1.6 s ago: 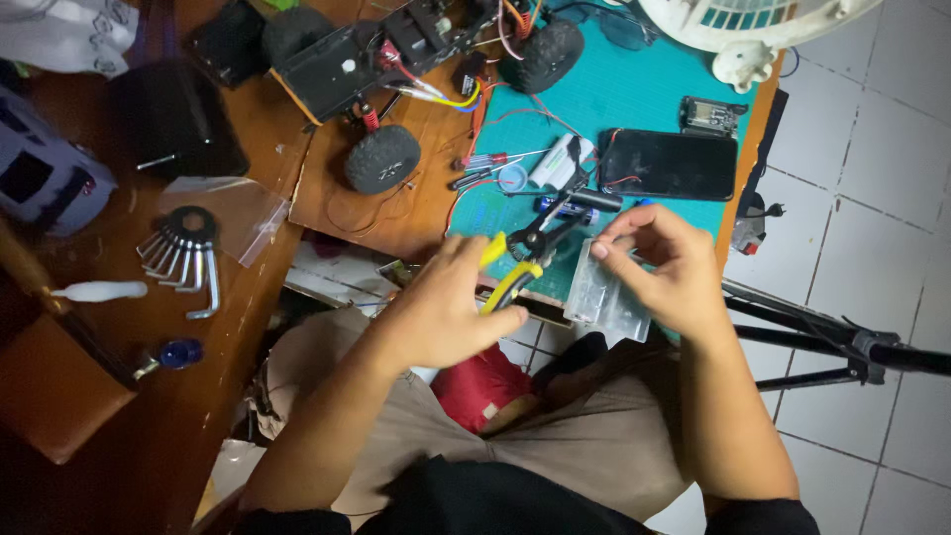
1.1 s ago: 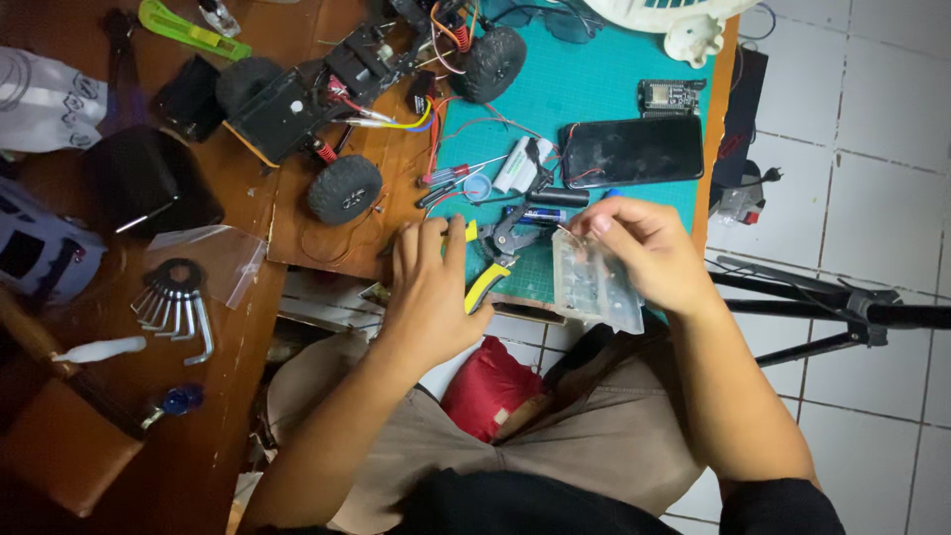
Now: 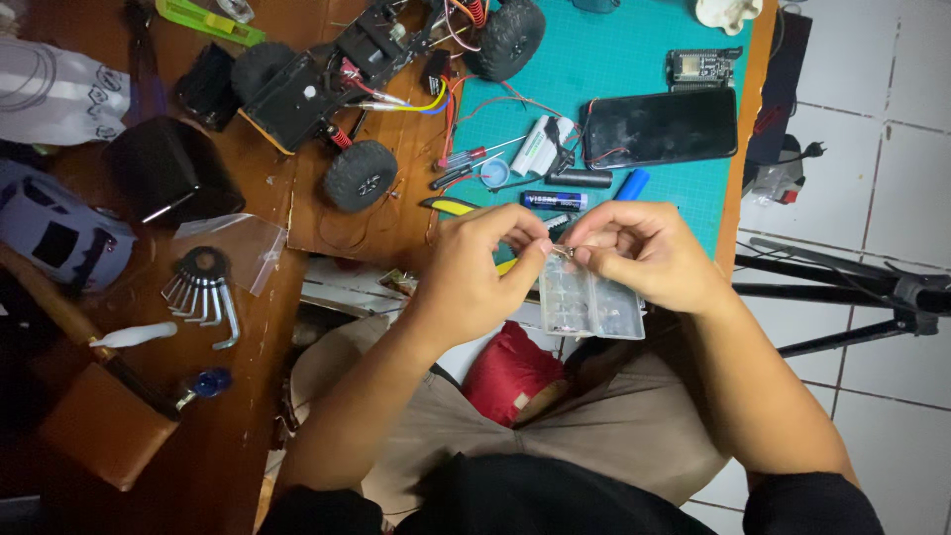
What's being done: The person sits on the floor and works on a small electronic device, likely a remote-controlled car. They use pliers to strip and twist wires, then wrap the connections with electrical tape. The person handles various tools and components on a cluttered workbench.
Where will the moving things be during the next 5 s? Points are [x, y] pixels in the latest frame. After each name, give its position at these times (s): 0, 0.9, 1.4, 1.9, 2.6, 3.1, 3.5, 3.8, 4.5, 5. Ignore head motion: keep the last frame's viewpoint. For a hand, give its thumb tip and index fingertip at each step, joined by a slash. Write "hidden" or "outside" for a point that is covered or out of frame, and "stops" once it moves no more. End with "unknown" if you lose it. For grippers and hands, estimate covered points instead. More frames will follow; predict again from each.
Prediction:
clear plastic battery case: [588, 297] [543, 261] [542, 255] [657, 266] [667, 259] [679, 271] stops
thin black cable with stripped ends: hidden hidden hidden hidden hidden hidden hidden [559, 96] [626, 214] [621, 202]
left hand: [544, 244]/[539, 241] [529, 237]/[524, 224] [517, 234]/[511, 216] [400, 131]/[386, 105] [484, 175]/[483, 160] [522, 192]/[520, 196] [539, 177]/[541, 173] [542, 190]/[553, 190] [570, 278]/[569, 264] [553, 260]/[562, 247]
right hand: [584, 253]/[574, 244] [562, 254]/[566, 237] [566, 243]/[571, 228] [684, 249]/[696, 238] [693, 244]/[711, 234] [713, 246]/[736, 226] [728, 244]/[759, 221] [730, 241]/[760, 220] [631, 202]/[597, 203] [642, 177]/[620, 175]

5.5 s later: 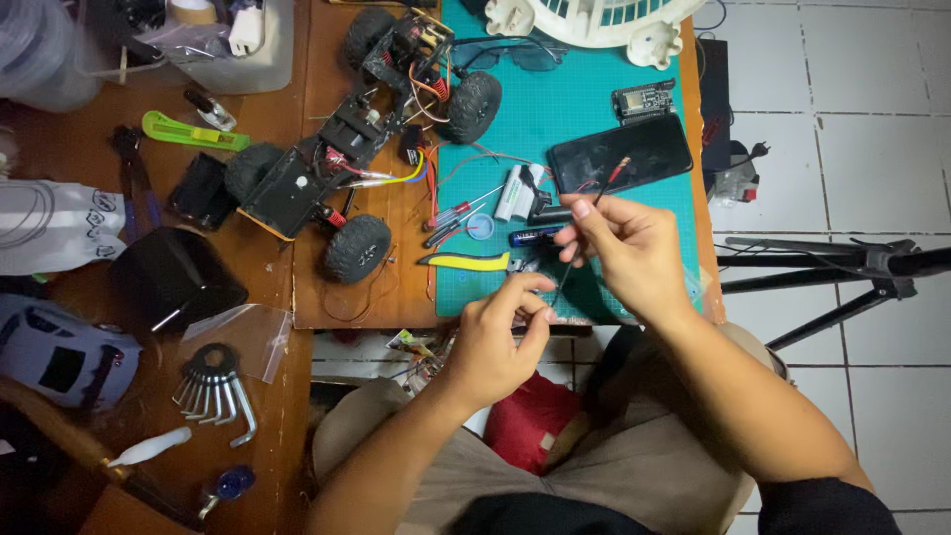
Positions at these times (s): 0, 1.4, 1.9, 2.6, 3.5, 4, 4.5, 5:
thin black cable with stripped ends: [580, 238] [495, 300] [502, 305] [523, 319] [501, 334] [518, 326] [515, 328] [526, 338]
left hand: [545, 312]/[549, 287] [482, 288]/[489, 273] [473, 306]/[467, 298] [503, 323]/[497, 305] [371, 315]/[367, 320] [496, 339]/[483, 330] [493, 324]/[490, 327] [511, 331]/[506, 333]
right hand: [579, 206]/[561, 204] [499, 309]/[496, 302] [522, 316]/[535, 338] [551, 316]/[569, 363] [555, 332]/[550, 351] [551, 313]/[560, 352] [538, 328]/[533, 335] [548, 351]/[544, 338]

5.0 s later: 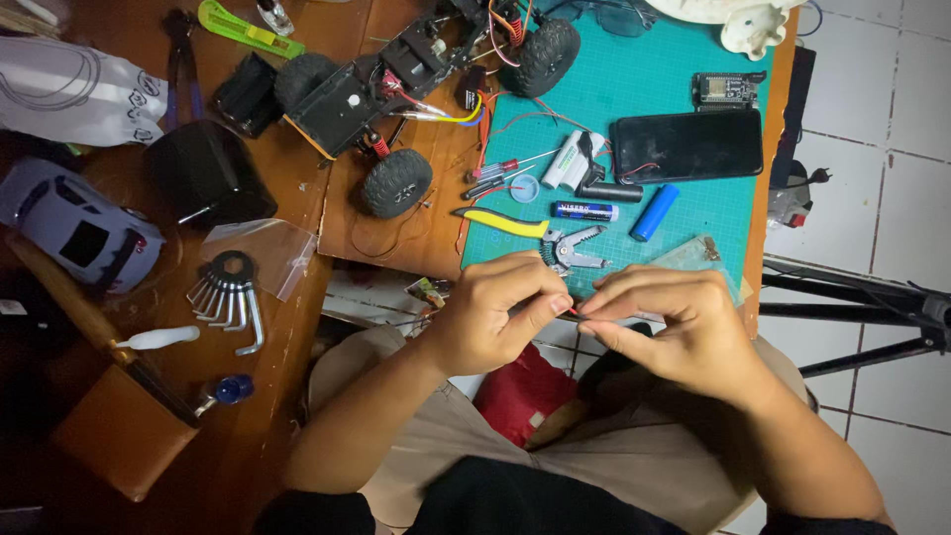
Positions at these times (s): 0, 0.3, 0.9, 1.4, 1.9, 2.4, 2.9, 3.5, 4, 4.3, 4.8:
thin black cable with stripped ends: [574, 311] [578, 321] [578, 322] [576, 307] [579, 330] [568, 346] [554, 323] [543, 324] [428, 270] [427, 288] [436, 249]
left hand: [563, 300]/[556, 301] [573, 326]/[566, 324] [541, 287]/[539, 291] [562, 295]/[571, 291] [568, 291]/[567, 288] [560, 295]/[557, 300] [538, 278]/[539, 281] [527, 279]/[537, 279] [423, 212]/[435, 217] [414, 194]/[424, 202] [441, 175]/[449, 177]
right hand: [591, 330]/[590, 315] [586, 348]/[578, 336] [586, 349]/[610, 351] [572, 336]/[595, 340] [567, 333]/[587, 330] [566, 332]/[555, 327] [554, 323]/[574, 326] [545, 316]/[554, 320] [522, 216]/[512, 192] [499, 191]/[466, 174] [499, 123]/[504, 102]

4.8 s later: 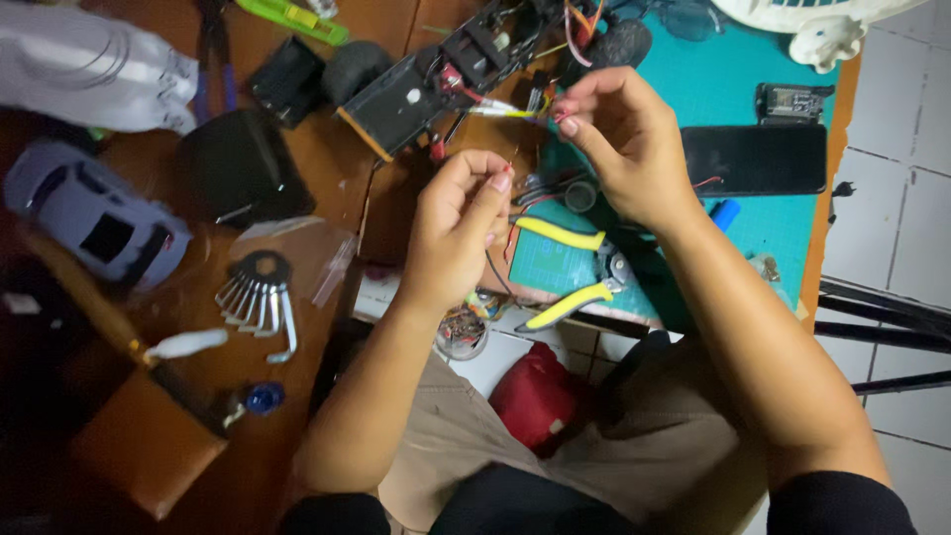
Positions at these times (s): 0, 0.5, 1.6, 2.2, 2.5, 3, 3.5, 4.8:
thin black cable with stripped ends: [490, 257] [530, 184] [561, 177] [558, 179] [550, 200] [538, 225] [543, 221] [564, 174]
red power connector with leads: [563, 108] [589, 99] [599, 106] [595, 112] [593, 113] [593, 119] [592, 120] [595, 130]
left hand: [502, 177]/[509, 178] [547, 141]/[548, 135] [580, 133]/[575, 124] [578, 136]/[572, 127] [575, 134]/[576, 134] [567, 137]/[574, 148] [569, 133]/[572, 141] [574, 134]/[574, 137]
right hand: [566, 120]/[574, 98] [593, 108]/[605, 86] [603, 108]/[591, 96] [599, 116]/[590, 103] [600, 120]/[593, 105] [600, 127]/[593, 109] [599, 127]/[592, 111] [601, 141]/[597, 122]

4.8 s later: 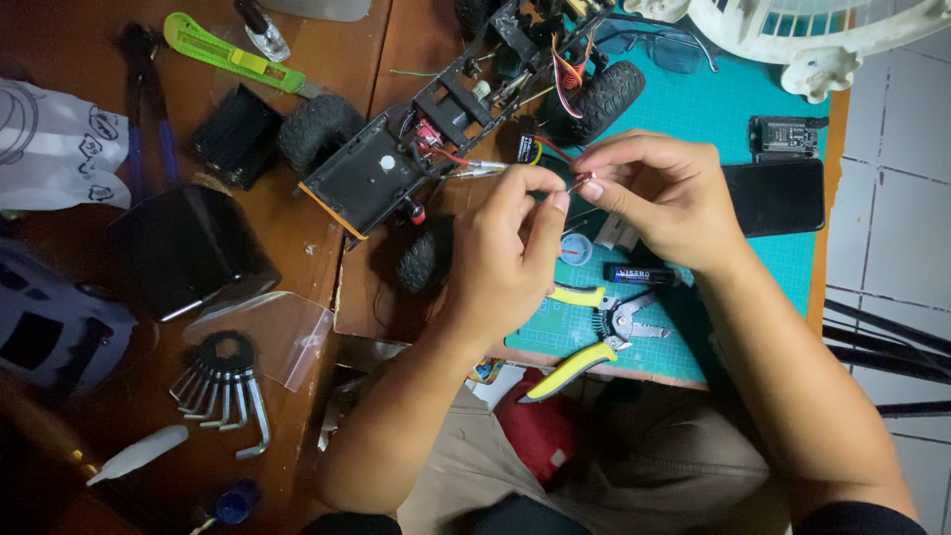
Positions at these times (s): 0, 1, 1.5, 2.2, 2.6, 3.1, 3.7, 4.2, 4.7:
thin black cable with stripped ends: [553, 238] [529, 298] [534, 319] [551, 337] [545, 343] [531, 401] stops
red power connector with leads: [582, 178] [573, 198] [591, 161] stops
left hand: [563, 194]/[562, 194] [555, 209]/[553, 215] [557, 281]/[547, 281] [582, 308]/[569, 305] [580, 306]/[566, 306] [562, 286]/[561, 292] stops
right hand: [589, 191]/[585, 170] [582, 205]/[576, 188] [601, 162]/[587, 150] stops

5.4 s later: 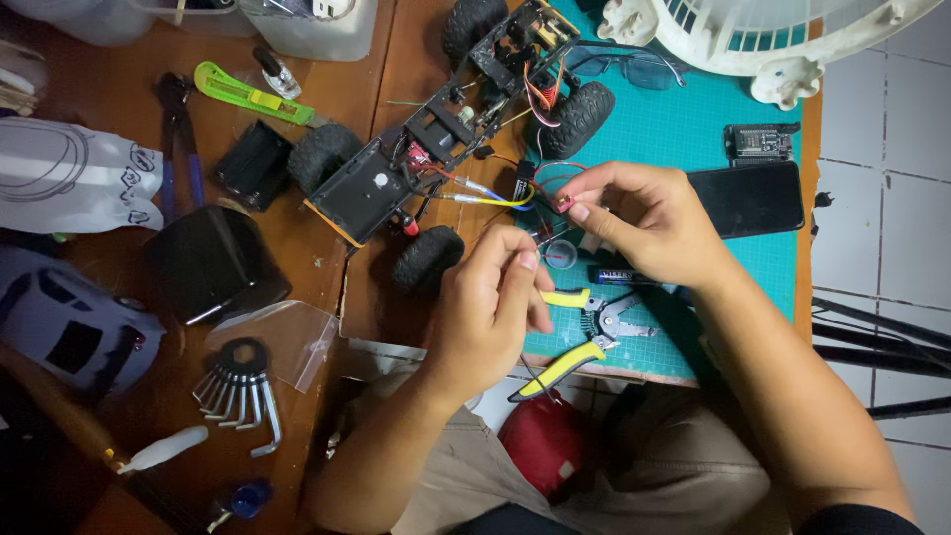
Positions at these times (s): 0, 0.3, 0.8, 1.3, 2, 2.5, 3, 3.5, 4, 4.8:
thin black cable with stripped ends: [522, 349] [520, 350] [517, 349] [511, 344] [488, 338] [514, 362] [512, 368] [523, 350] [528, 299] [516, 347]
red power connector with leads: [563, 202] [563, 202] [563, 201] [572, 193] [578, 196] [597, 203] [604, 220] [571, 228] [560, 236] [570, 249]
left hand: [532, 255]/[539, 263] [535, 262]/[546, 238] [533, 263]/[553, 239] [519, 258]/[527, 230] [474, 269]/[486, 244] [516, 284]/[535, 257] [507, 290]/[519, 255] [527, 257]/[527, 244] [539, 265]/[538, 244] [542, 266]/[539, 247]
right hand: [576, 212]/[564, 198] [576, 212]/[565, 198] [578, 210]/[565, 197] [582, 203]/[570, 190] [588, 208]/[577, 196] [606, 211]/[593, 200] [609, 227]/[600, 213] [580, 237]/[570, 224] [567, 243]/[558, 230] [574, 253]/[561, 234]

